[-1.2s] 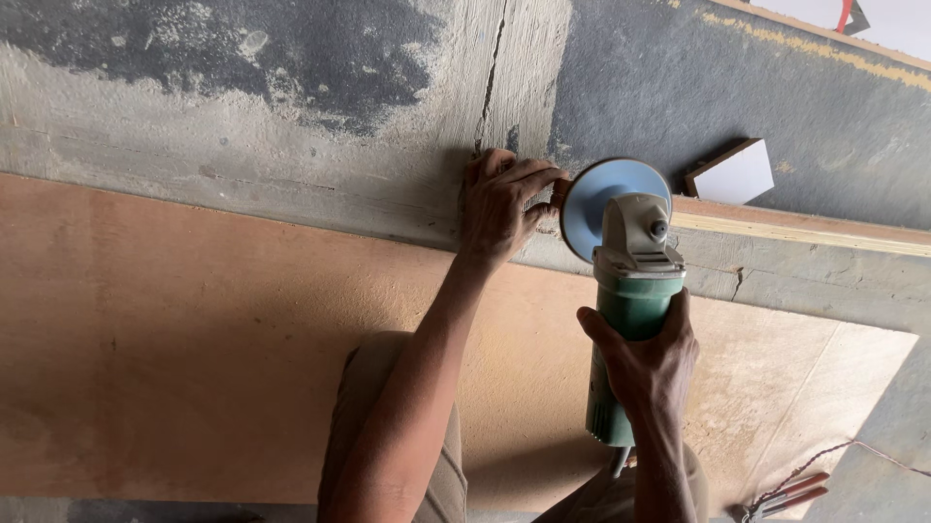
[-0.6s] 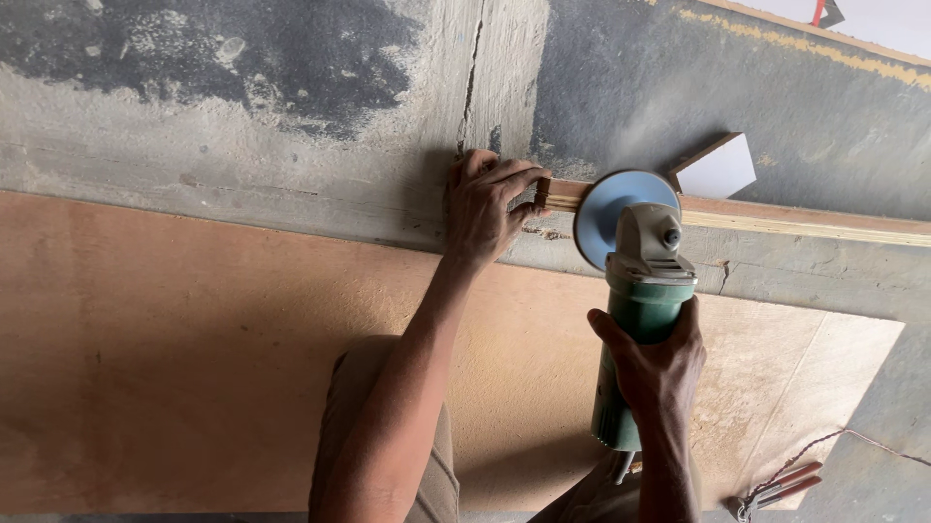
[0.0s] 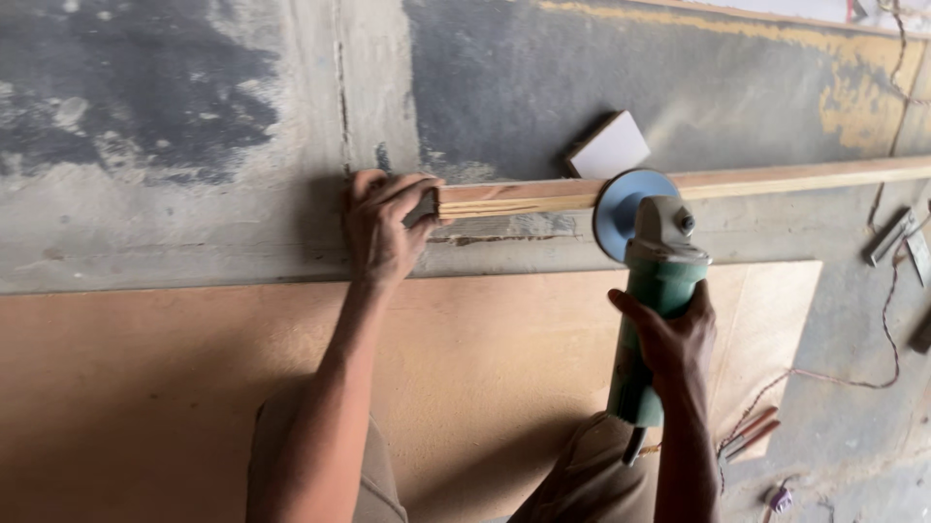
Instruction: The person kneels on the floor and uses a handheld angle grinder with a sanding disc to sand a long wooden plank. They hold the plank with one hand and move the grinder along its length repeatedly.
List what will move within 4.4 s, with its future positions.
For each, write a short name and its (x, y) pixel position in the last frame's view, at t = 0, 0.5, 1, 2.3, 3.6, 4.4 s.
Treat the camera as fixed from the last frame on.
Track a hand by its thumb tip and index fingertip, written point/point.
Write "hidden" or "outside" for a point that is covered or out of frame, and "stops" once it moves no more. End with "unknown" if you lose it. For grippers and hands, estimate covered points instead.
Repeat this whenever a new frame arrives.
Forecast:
green angle grinder with sanding disc: (656, 295) (771, 294) (558, 293) (711, 281) (556, 244) (754, 247)
left hand: (449, 218)/(438, 181) (451, 213)/(441, 174) (445, 211)/(433, 171) (442, 214)/(430, 177) (457, 168)/(454, 122) (461, 171)/(444, 135)
right hand: (616, 298)/(664, 275) (733, 286)/(774, 275) (517, 317)/(570, 273) (672, 287)/(713, 263) (521, 278)/(565, 232) (721, 248)/(755, 228)

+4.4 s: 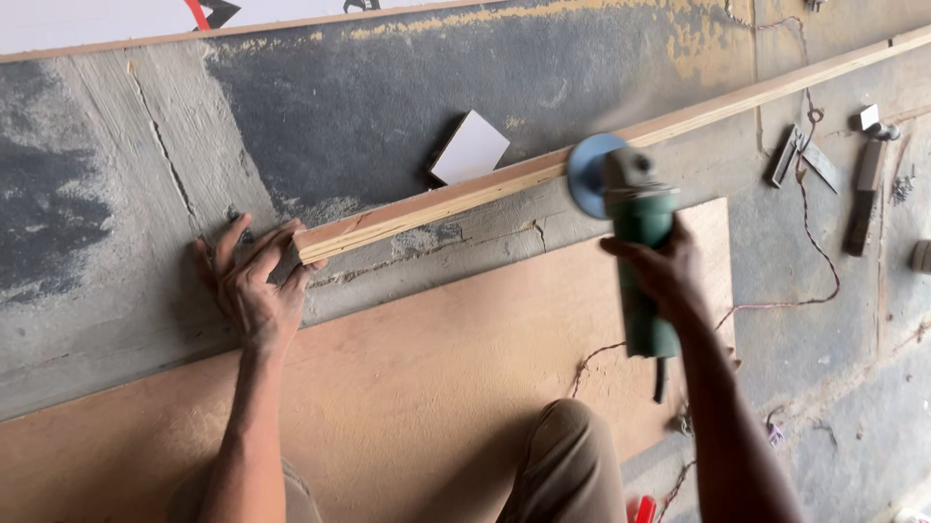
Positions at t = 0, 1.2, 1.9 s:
green angle grinder with sanding disc: (640, 240) (798, 368) (755, 354)
left hand: (326, 251)/(299, 225) (732, 431)/(754, 403) (720, 397)/(706, 377)
right hand: (606, 250)/(640, 219) (812, 383)/(765, 336) (741, 367)/(725, 363)

